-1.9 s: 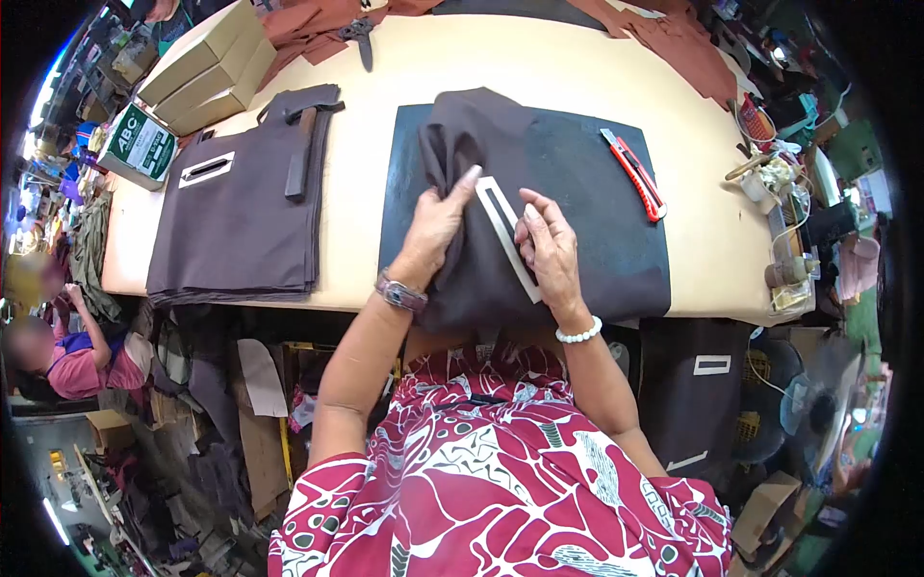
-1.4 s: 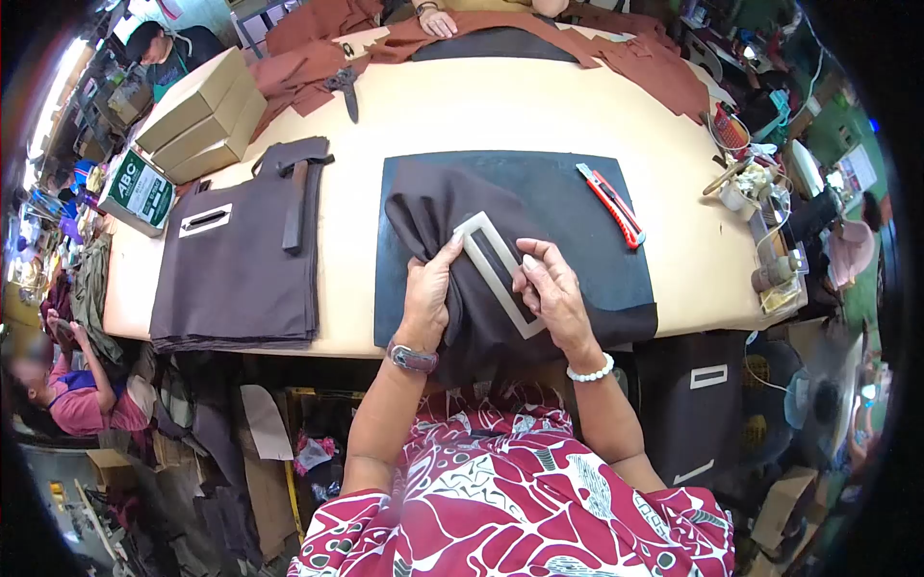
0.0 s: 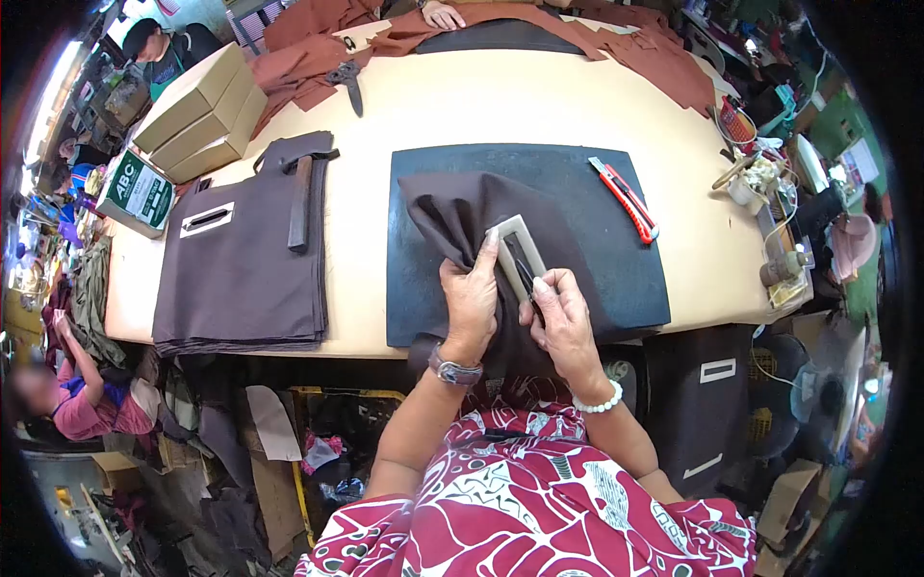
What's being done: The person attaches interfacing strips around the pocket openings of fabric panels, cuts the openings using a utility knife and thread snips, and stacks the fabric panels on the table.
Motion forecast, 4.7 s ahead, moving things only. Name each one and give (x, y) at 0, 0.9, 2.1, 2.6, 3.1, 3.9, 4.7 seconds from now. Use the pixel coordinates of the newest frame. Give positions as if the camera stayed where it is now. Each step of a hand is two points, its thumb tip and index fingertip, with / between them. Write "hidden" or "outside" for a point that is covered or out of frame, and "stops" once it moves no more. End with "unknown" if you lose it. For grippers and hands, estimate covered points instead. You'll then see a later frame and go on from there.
dark brown fabric panel with white pocket strip: (491, 260) (522, 265) (562, 303) (554, 289) (543, 296) (450, 382) (488, 306)
black thread snips: (524, 271) (548, 281) hidden (651, 278) (651, 278) (651, 278) (633, 270)
left hand: (493, 233)/(488, 226) (516, 254)/(516, 250) (565, 281)/(559, 273) (561, 275)/(559, 269) (553, 277)/(553, 266) (457, 360)/(441, 349) (503, 245)/(499, 236)
right hand: (537, 280)/(537, 286) (559, 280)/(563, 281) (626, 319)/(628, 316) (595, 299)/(599, 287) (563, 255)/(570, 255) (500, 348)/(500, 337) (642, 278)/(641, 265)

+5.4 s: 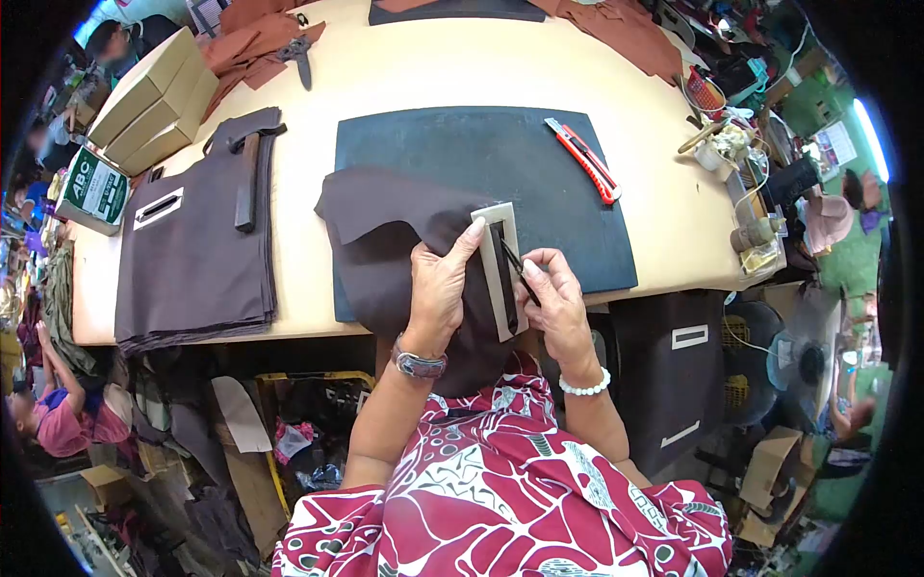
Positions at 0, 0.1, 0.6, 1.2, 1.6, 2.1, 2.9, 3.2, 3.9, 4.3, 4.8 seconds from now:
dark brown fabric panel with white pocket strip: (433, 252) (432, 254) (423, 255) (420, 261) (423, 256) (423, 243) (419, 244) (418, 240) (440, 263) (462, 293) (463, 286)
black thread snips: (520, 271) (518, 269) (510, 264) (509, 274) (513, 271) (595, 220) (601, 234) stops
left hand: (478, 222)/(481, 220) (480, 227)/(484, 223) (483, 235)/(485, 227) (486, 238)/(489, 235) (490, 236)/(489, 225) (483, 215)/(478, 204) (479, 220)/(480, 211) (470, 209)/(469, 201) (256, 278)/(243, 271) (489, 249)/(492, 232) (454, 258)/(457, 249)
right hand: (527, 263)/(525, 259) (524, 260)/(521, 259) (518, 257)/(519, 257) (528, 262)/(522, 266) (529, 259)/(527, 262) (595, 226)/(604, 218) (487, 209)/(497, 205) (499, 171)/(506, 166) (537, 243)/(529, 202) (522, 256)/(512, 217) (528, 269)/(519, 244)

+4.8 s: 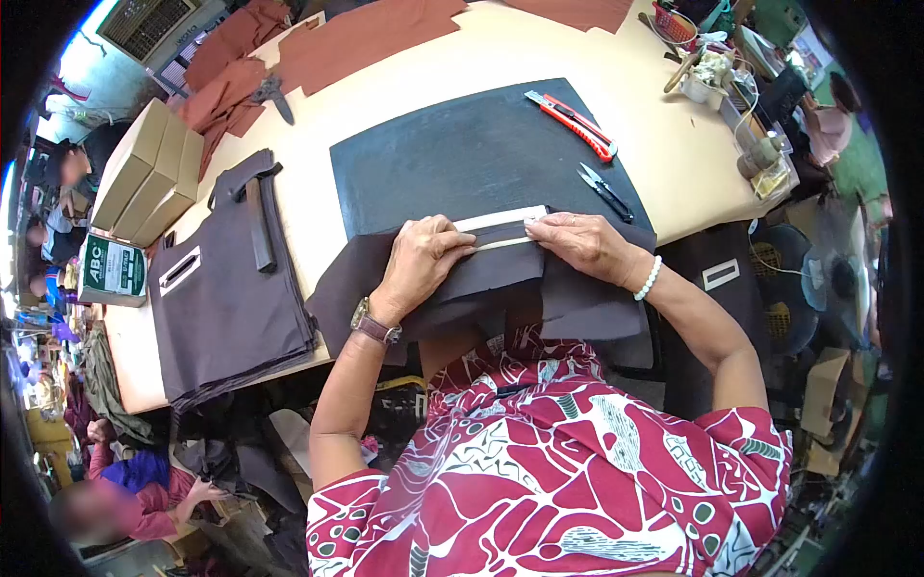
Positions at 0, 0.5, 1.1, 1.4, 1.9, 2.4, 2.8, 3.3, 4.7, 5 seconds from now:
dark brown fabric panel with white pocket strip: (484, 274) (476, 277) (462, 283) (445, 283) (434, 283) (340, 198) (445, 169) (462, 197) (453, 211) (448, 208)
left hand: (469, 250)/(470, 240) (469, 250)/(472, 240) (439, 258)/(432, 250) (418, 270)/(399, 252) (416, 270)/(391, 278) (423, 191)/(398, 166) (481, 224)/(482, 205) (504, 250)/(499, 232) (433, 298)/(428, 292) (434, 297)/(420, 286)
right hand: (542, 244)/(527, 223) (520, 226)/(517, 185) (468, 239)/(459, 188) (445, 241)/(438, 189) (405, 256)/(390, 210) (437, 88)/(429, 79) (632, 141)/(652, 118) (533, 237)/(520, 223) (506, 243)/(503, 202) (446, 277)/(436, 238)

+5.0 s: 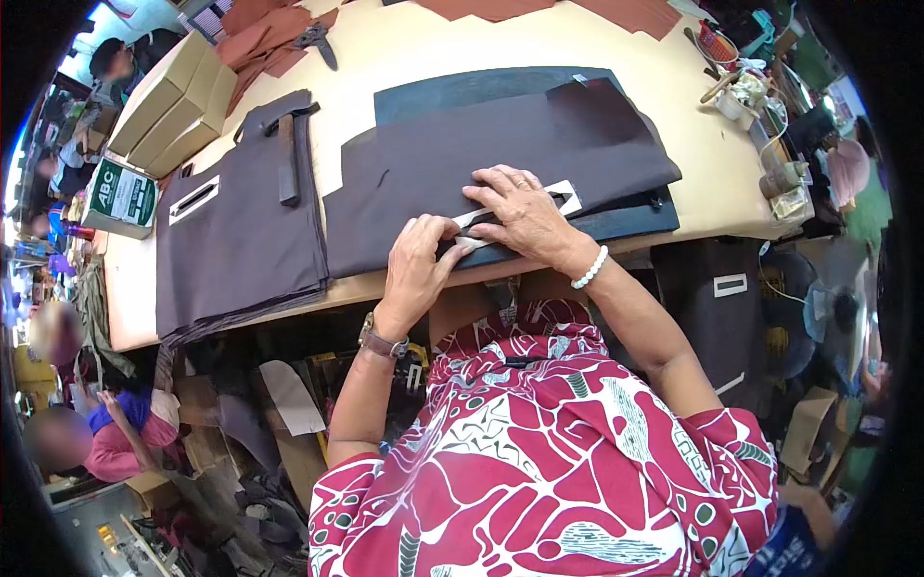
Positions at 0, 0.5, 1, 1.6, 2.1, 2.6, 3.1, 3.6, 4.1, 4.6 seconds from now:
dark brown fabric panel with white pocket strip: (491, 162) (487, 154) (425, 170) (245, 74) (173, 113) (233, 241) (232, 252) (240, 243) (244, 242) (249, 215)
hammer with dark handle: (287, 156) (287, 156) (287, 156) (287, 156) (287, 156) (287, 156) (287, 156) (294, 140) (301, 126) (308, 113)
left hand: (464, 247)/(452, 233) (424, 188)/(397, 158) (324, 132)/(320, 127) (118, 98)/(116, 109) (93, 220)/(85, 211) (156, 302)/(146, 302) (165, 308)/(153, 313) (193, 191)/(180, 199) (198, 192)/(182, 196) (209, 182)/(193, 176)
right hand: (477, 230)/(473, 190) (475, 249)/(474, 184) (399, 128)/(390, 107) outside (280, 21)/(273, 28) (295, 207)/(279, 186) (289, 232)/(284, 196) (239, 180)/(231, 166) (239, 174)/(243, 119) (293, 127)/(304, 112)

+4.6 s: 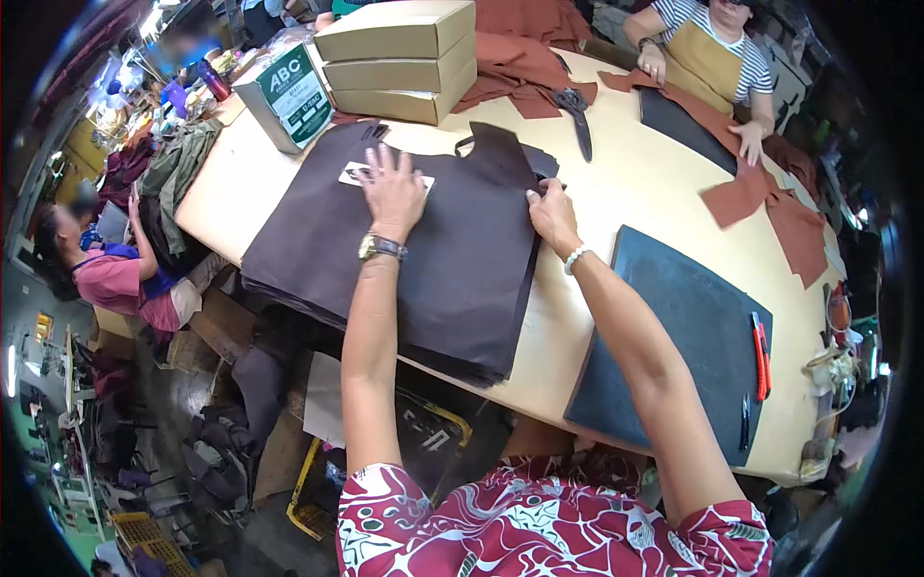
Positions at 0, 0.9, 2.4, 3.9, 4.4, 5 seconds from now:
dark brown fabric panel with white pocket strip: (740, 532) (740, 532) (740, 532) (741, 533) (792, 538) (804, 332)
hammer with dark handle: (549, 188) (525, 192) (511, 202) stops
left hand: (417, 172)/(402, 151) (470, 199)/(470, 176) (678, 383)/(686, 336) (676, 381)/(673, 342) (712, 549)/(764, 479) (835, 215)/(841, 191)
right hand: (532, 191)/(545, 182) (522, 234)/(549, 191) (721, 530)/(724, 533) (746, 530)/(734, 536) (812, 532)/(816, 518) unknown

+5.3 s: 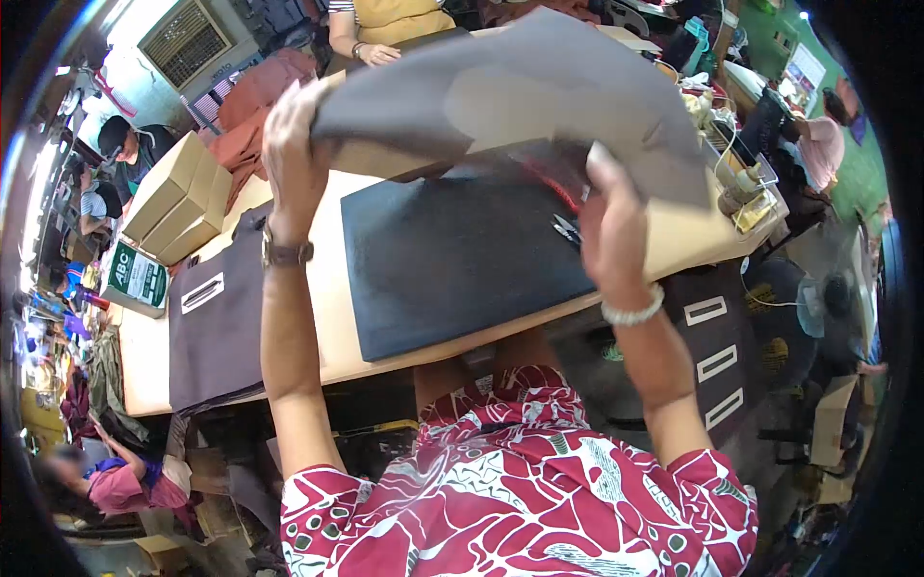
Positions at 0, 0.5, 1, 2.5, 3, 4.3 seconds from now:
dark brown fabric panel with white pocket strip: (520, 108) (433, 255) (428, 255) (416, 267) stops
red utility knife: (556, 185) (556, 185) (556, 185) (528, 171) (433, 230) (415, 214)
left hand: (315, 122)/(325, 82) (301, 248)/(296, 215) (524, 318)/(508, 261) (455, 260)/(396, 217) (451, 263)/(385, 216) (451, 264)/(398, 221)
right hand: (596, 147)/(585, 128) (422, 361)/(420, 372) (584, 275)/(585, 269) (539, 180)/(557, 179) (450, 239)/(437, 215) (432, 215)/(426, 211)

